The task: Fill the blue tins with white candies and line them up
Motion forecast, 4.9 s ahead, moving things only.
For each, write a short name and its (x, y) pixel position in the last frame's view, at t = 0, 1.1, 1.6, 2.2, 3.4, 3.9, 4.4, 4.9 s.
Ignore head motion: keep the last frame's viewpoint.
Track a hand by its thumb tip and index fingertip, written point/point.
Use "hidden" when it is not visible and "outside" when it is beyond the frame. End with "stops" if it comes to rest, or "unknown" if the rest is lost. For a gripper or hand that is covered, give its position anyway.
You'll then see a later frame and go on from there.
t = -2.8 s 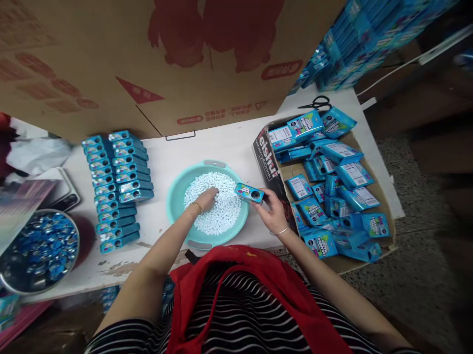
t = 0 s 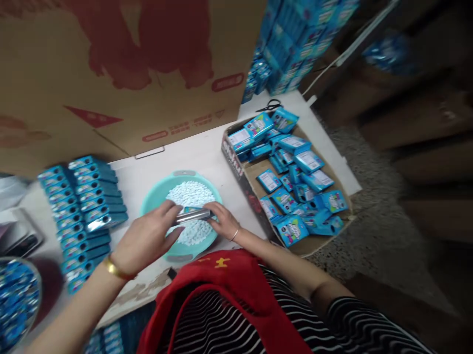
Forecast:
narrow metal scoop: (191, 215) (109, 229) (112, 223) hidden (195, 211) (194, 213) (194, 214) (198, 213)
blue candy tin: (198, 212) (118, 234) (116, 231) (113, 228) stops
blue candy tin: hidden (268, 175) (233, 213) (237, 209) (211, 211) (224, 196) (222, 201) (206, 212)
left hand: (185, 225)/(188, 213) (112, 237)/(113, 235) (114, 237)/(109, 229) (199, 218)/(203, 213) (177, 219)/(183, 220) (188, 209)/(195, 206) (181, 219)/(186, 212) (182, 222)/(188, 227)
right hand: (210, 217)/(203, 207) (259, 188)/(279, 165) (227, 214)/(224, 205) (234, 217)/(239, 205) (217, 216)/(209, 207) (226, 204)/(228, 194) (228, 208)/(225, 198) (215, 216)/(205, 207)

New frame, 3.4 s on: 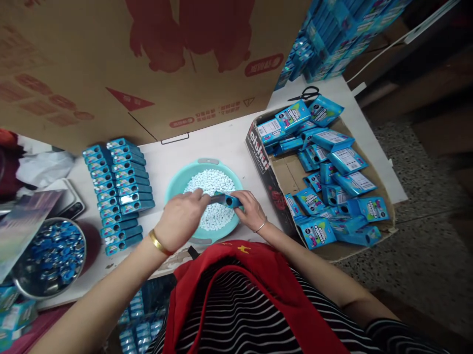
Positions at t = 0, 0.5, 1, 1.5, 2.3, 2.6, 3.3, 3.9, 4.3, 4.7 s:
blue candy tin: (230, 201) (245, 187) (242, 191) (226, 201) (247, 187) (245, 189) (228, 198) (245, 186) (247, 190) (227, 200)
left hand: (199, 204)/(204, 206) (205, 196)/(212, 194) (201, 205)/(205, 198) (204, 208)/(209, 213) (217, 208)/(221, 203) (206, 208)/(210, 201) (194, 200)/(200, 199) (213, 201)/(221, 197) (208, 209)/(213, 201) (202, 211)/(208, 209)
right hand: (236, 206)/(229, 197) (247, 195)/(249, 185) (248, 200)/(246, 189) (234, 206)/(225, 196) (249, 195)/(251, 185) (250, 197)/(250, 187) (236, 205)/(229, 194) (248, 195)/(249, 185) (250, 198)/(251, 187) (236, 207)/(228, 196)

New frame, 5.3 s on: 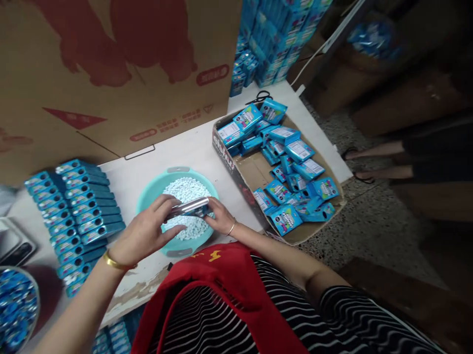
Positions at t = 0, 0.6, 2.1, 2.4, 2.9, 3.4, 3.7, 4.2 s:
narrow metal scoop: (191, 206) (96, 246) (192, 205) (188, 205) (188, 212) (171, 195) (174, 201) (182, 215)
blue candy tin: (195, 210) (112, 244) (110, 240) stops
blue candy tin: hidden (265, 197) (226, 228) (219, 205) (199, 215) (211, 207) (215, 208) (204, 211)
left hand: (185, 224)/(185, 208) (100, 259)/(90, 253) (194, 207)/(196, 202) (183, 212)/(183, 207) (177, 220)/(182, 219) (166, 205)/(172, 202) (191, 213)/(198, 205) (174, 225)/(179, 217)
right hand: (204, 215)/(198, 204) (264, 203)/(260, 196) (228, 233)/(214, 218) (214, 217)/(218, 191) (200, 223)/(196, 202) (203, 220)/(212, 192) (206, 222)/(216, 194) (200, 220)/(204, 198)

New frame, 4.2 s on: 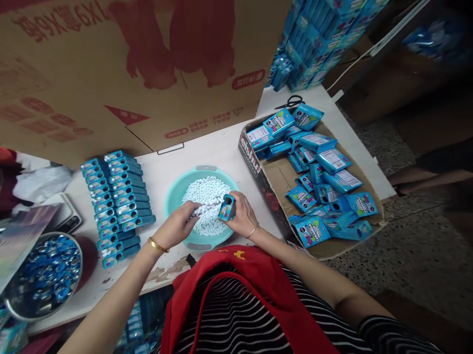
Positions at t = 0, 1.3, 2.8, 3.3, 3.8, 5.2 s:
narrow metal scoop: (207, 207) (214, 211) hidden (218, 212) (209, 213) (203, 209)
blue candy tin: (227, 207) (239, 204) (237, 204) (243, 206) (219, 212) (228, 209)
left hand: (199, 216)/(204, 209) (213, 218)/(217, 211) (210, 215)/(218, 210) (210, 221)/(214, 213) (199, 222)/(206, 216) (203, 215)/(201, 214)
right hand: (222, 215)/(229, 194) (228, 214)/(242, 190) (226, 215)/(240, 191) (231, 217)/(246, 192) (217, 220)/(218, 200) (220, 220)/(229, 197)

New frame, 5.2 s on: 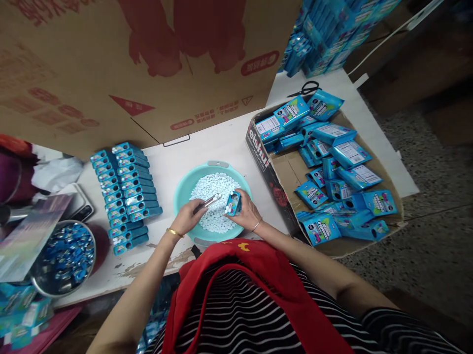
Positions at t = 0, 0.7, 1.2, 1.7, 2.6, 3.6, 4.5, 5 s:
narrow metal scoop: (208, 203) (216, 204) (186, 209) (157, 213) (224, 198) (238, 201) (227, 207) (223, 209)
blue candy tin: (233, 204) (215, 208) (185, 213) (158, 218) (137, 239) stops
blue candy tin: hidden hidden (321, 176) (312, 175) (264, 199) (249, 197) (260, 194) (251, 198)
left hand: (207, 208)/(206, 208) (220, 217)/(214, 210) unknown
right hand: (224, 214)/(234, 191) (211, 218)/(215, 196) (314, 174)/(317, 170) (297, 198)/(313, 176) (277, 191)/(265, 192) (254, 190)/(246, 193) (270, 188)/(263, 191) (256, 193)/(252, 194)

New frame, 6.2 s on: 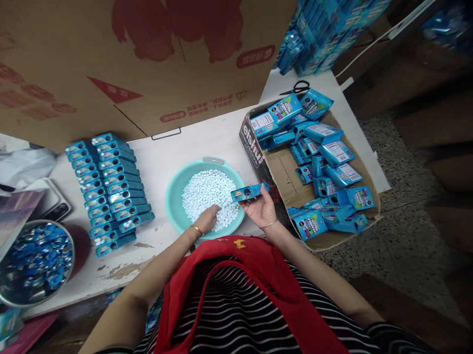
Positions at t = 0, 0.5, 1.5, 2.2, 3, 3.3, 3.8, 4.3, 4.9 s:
narrow metal scoop: (221, 207) (215, 205) hidden (210, 205) (196, 203) (216, 208) (215, 208) (211, 201) hidden
blue candy tin: (249, 192) (245, 193) (246, 190) (243, 193) (231, 199) (241, 193) (238, 195) (230, 202) (224, 213)
left hand: (214, 217)/(221, 212) (205, 217)/(208, 209) (209, 206)/(214, 205) (202, 216)/(206, 207) (187, 208)/(193, 208) (217, 212)/(220, 210) (202, 217)/(209, 209) (198, 213)/(206, 210) (225, 226)/(222, 208)
right hand: (262, 184)/(255, 187) (253, 188)/(249, 190) (258, 183)/(251, 186) (255, 185)/(248, 188) (245, 188)/(235, 193) (256, 184)/(244, 189) (251, 186)/(242, 190) (243, 192)/(234, 197) (235, 201)/(219, 213)

